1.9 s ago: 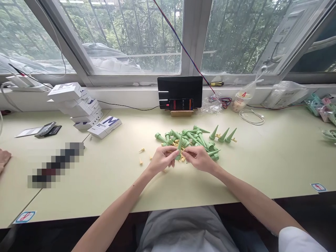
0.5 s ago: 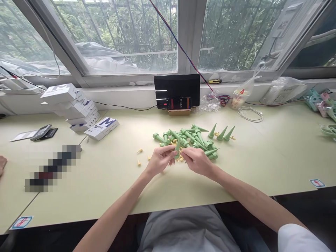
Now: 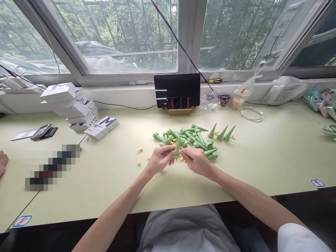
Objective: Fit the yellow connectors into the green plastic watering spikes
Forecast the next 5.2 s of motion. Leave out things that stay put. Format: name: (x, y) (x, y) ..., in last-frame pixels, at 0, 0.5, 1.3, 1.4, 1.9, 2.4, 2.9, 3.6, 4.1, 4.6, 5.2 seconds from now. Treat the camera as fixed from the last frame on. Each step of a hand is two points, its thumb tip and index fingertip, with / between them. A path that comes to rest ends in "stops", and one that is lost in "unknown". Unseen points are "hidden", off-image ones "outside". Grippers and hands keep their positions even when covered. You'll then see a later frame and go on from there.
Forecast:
green plastic watering spike: (178, 147) (178, 147) (178, 147) (179, 146) (178, 147) (178, 147) (179, 147) (177, 146) (176, 154) (174, 158) (173, 162)
left hand: (178, 152)/(179, 153) (179, 152)/(180, 153) (178, 152)/(179, 154) (178, 152)/(179, 153) (179, 152)/(179, 152) (179, 152)/(180, 152) (179, 152)/(180, 153) (179, 150)/(179, 151) (180, 155)/(174, 163) (177, 157)/(167, 165) (175, 149)/(168, 159)
right hand: (181, 153)/(187, 162) (181, 153)/(186, 161) (181, 152)/(186, 161) (180, 150)/(183, 159) (181, 151)/(186, 161) (182, 153)/(189, 161) (181, 152)/(186, 161) (180, 149)/(183, 157) (187, 141)/(186, 147) (185, 144)/(185, 150) (182, 156)/(181, 156)

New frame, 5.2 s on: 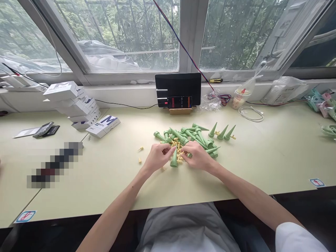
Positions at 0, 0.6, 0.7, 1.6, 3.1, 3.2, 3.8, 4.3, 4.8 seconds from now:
left hand: (176, 148)/(169, 158) (178, 150)/(170, 159) (177, 150)/(170, 159) (177, 149)/(182, 149) (178, 148)/(177, 154) (178, 149)/(176, 154) (176, 148)/(175, 154) (175, 149)/(170, 157) (177, 153)/(170, 155)
right hand: (182, 154)/(182, 155) (183, 157)/(184, 160) (183, 156)/(185, 160) (182, 151)/(179, 152) (180, 151)/(180, 152) (180, 152)/(180, 153) (180, 150)/(180, 151) (186, 144)/(183, 144) (185, 145)/(183, 146)

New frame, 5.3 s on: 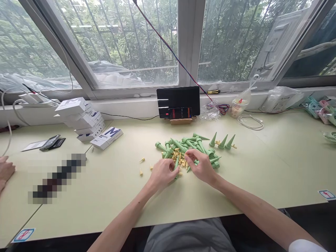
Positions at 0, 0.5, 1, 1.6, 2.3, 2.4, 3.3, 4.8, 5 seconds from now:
green plastic watering spike: (177, 167) (175, 159) (169, 153) (169, 152) (170, 152) (170, 152) (170, 153) (173, 155) (174, 155)
small yellow connector: hidden hidden hidden hidden (185, 154) (185, 154) (183, 156) (181, 161) (181, 162)
left hand: (178, 167)/(171, 172) (177, 160)/(171, 166) (172, 149)/(169, 155) (173, 151)/(173, 155) (178, 157)/(176, 159) (179, 156)/(176, 159) (177, 154)/(175, 159) (180, 157)/(177, 161) (180, 157)/(178, 161)
right hand: (186, 156)/(185, 157) (187, 156)/(186, 157) (187, 155)/(185, 157) (187, 156)/(185, 157) (188, 155)/(185, 156) (188, 155)/(185, 156) (185, 158)/(183, 159) (182, 163)/(181, 164) (182, 162)/(181, 164)

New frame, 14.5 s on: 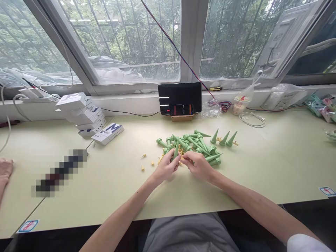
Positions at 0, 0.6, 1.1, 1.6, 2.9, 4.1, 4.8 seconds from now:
green plastic watering spike: (176, 150) (176, 151) (176, 151) (176, 151) (181, 162) (218, 138) (218, 143)
small yellow connector: (182, 158) (182, 158) (182, 158) (182, 158) (186, 164) (223, 142) hidden
left hand: (183, 154)/(180, 159) (183, 155)/(180, 159) (183, 155)/(180, 159) (183, 155)/(179, 159) (185, 166)/(185, 168) (186, 160)/(185, 164) (185, 164)/(186, 168)
right hand: (182, 160)/(183, 164) (182, 160)/(185, 165) (182, 159)/(186, 165) (182, 159)/(185, 165) (185, 154)/(186, 160) (221, 129)/(224, 136) (219, 139)/(220, 139)

